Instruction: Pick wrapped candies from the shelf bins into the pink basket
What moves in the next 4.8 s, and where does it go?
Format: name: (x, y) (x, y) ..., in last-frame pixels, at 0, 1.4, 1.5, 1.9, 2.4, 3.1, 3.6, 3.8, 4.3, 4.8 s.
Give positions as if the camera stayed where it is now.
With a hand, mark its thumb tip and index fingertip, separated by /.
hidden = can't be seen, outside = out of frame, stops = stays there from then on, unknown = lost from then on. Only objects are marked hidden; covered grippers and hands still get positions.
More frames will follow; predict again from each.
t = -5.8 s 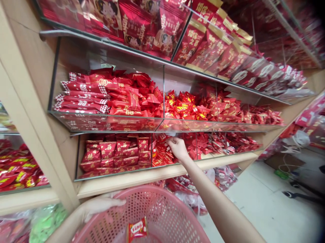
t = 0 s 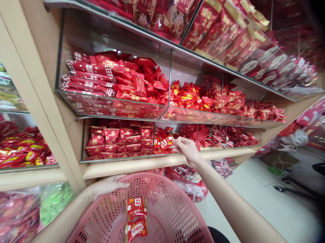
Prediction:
pink plastic basket: (141, 215) (138, 230) (138, 230) (138, 233) (140, 220) (143, 224) (141, 239) (139, 241) (135, 238) (138, 238)
red candy packet with white label: (167, 142) (129, 229) (131, 228) (120, 234) (119, 228) stops
red candy packet with white label: hidden hidden hidden hidden hidden (158, 140) (173, 172) (138, 225) hidden hidden
right hand: (171, 140)/(174, 143) (139, 222)/(146, 219) (140, 222)/(146, 219) (131, 222)/(129, 221) unknown

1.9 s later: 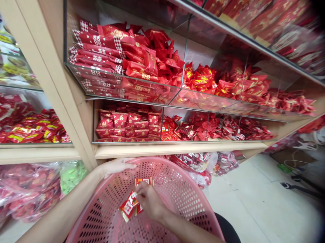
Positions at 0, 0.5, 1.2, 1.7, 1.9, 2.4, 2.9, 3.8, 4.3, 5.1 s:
pink plastic basket: (145, 208) (147, 197) (149, 200) (147, 212) (145, 214) (142, 211) (144, 211) (146, 207) (149, 195) (151, 190)
red candy packet with white label: hidden hidden (165, 127) (180, 157) (145, 201) hidden hidden (131, 192) stops

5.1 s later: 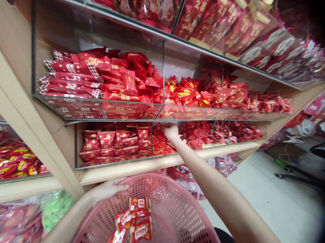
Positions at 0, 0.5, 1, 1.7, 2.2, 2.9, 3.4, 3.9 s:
pink plastic basket: (146, 216) (145, 223) (143, 232) (142, 241) (141, 240) (137, 242) (141, 229) (147, 216)
red candy packet with white label: hidden (183, 158) (163, 189) (157, 200) (156, 207) (125, 210) (128, 210) (128, 210)
right hand: (162, 125)/(161, 129) (194, 162)/(194, 165) (169, 177)/(170, 183) (154, 210)/(154, 197) (162, 219)/(152, 210) (133, 210)/(122, 205) (146, 181)/(139, 180) (158, 129)/(150, 123)

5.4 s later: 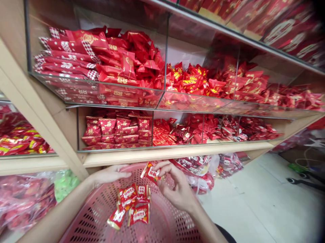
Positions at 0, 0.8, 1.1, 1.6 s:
red candy packet with white label: (152, 173) (139, 210) (141, 210) (138, 211)
right hand: (160, 182)/(160, 179) (149, 216)/(134, 204) (149, 217)/(135, 203) (143, 222)/(142, 202)

